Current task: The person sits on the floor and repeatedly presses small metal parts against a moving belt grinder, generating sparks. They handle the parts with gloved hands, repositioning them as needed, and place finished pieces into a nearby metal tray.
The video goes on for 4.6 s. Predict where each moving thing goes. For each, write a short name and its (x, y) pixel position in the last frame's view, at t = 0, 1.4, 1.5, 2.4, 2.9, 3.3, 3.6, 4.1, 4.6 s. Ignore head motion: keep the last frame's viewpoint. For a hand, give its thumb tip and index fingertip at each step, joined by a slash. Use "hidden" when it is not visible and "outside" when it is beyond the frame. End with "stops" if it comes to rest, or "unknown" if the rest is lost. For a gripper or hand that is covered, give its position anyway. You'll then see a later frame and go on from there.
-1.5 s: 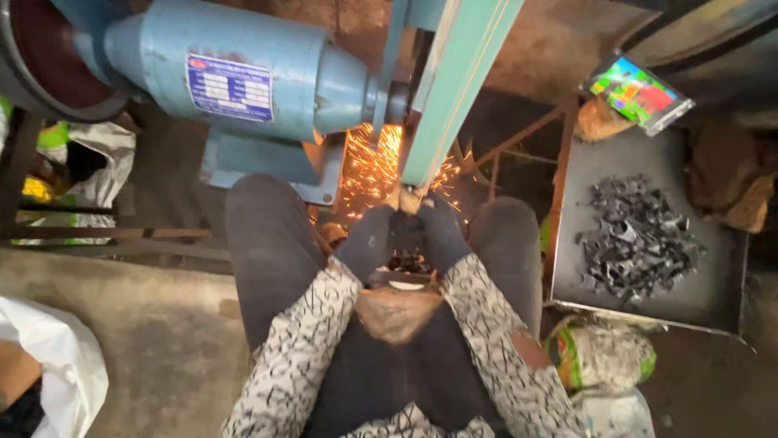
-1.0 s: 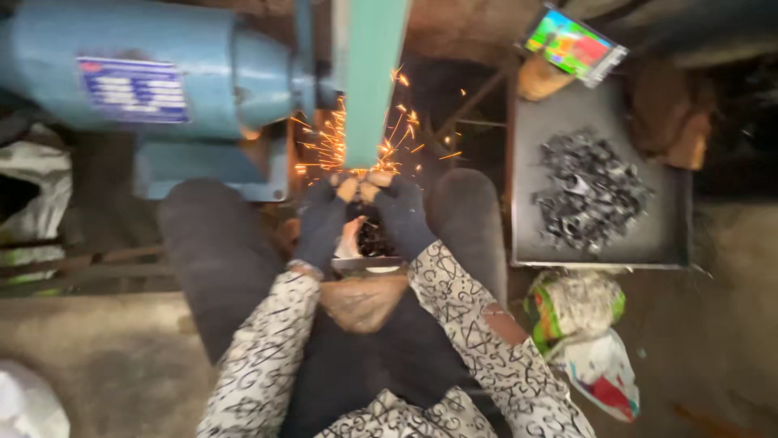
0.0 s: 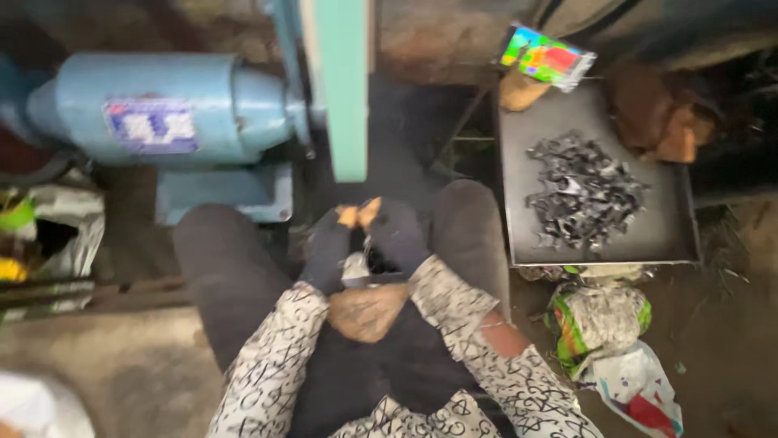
small forked metal part: (357, 213) (343, 189) (349, 192) (360, 188) (353, 190) (356, 209) (360, 192) (361, 213) (359, 189)
left hand: (351, 214)/(357, 215) (333, 196)/(338, 191) (338, 200)/(347, 197) (360, 194)/(365, 196) (348, 197)/(347, 194) (357, 217)/(355, 213) (349, 197)/(359, 195) (348, 206)/(369, 211) (364, 206)/(372, 205)
right hand: (366, 216)/(366, 213) (344, 198)/(342, 191) (354, 200)/(353, 194) (363, 204)/(353, 200) (361, 200)/(363, 197) (357, 227)/(355, 200) (358, 205)/(349, 193) (351, 232)/(347, 198) (362, 197)/(357, 194)

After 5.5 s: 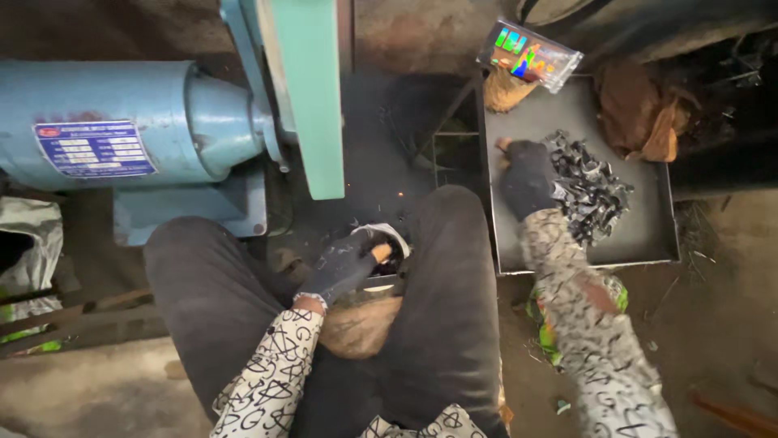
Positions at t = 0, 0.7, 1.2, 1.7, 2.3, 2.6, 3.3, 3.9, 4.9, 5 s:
small forked metal part: hidden (343, 209) (355, 193) (332, 197) (341, 226) (351, 198) (343, 203) (334, 220) (339, 207) (340, 203)
left hand: (383, 248)/(376, 236) (335, 209)/(345, 207) (359, 202)/(359, 204) (318, 199)/(321, 197) (333, 212)/(333, 213) (351, 204)/(358, 204) (342, 206)/(347, 204) (337, 226)/(335, 223) (321, 216)/(348, 213) (324, 216)/(350, 213)
right hand: (504, 156)/(497, 140) (349, 215)/(345, 221) (364, 178)/(363, 166) (333, 209)/(329, 203) (346, 232)/(344, 222) (360, 212)/(353, 212) (347, 210)/(336, 205) (341, 243)/(327, 213) (338, 227)/(330, 211) (340, 217)/(333, 209)

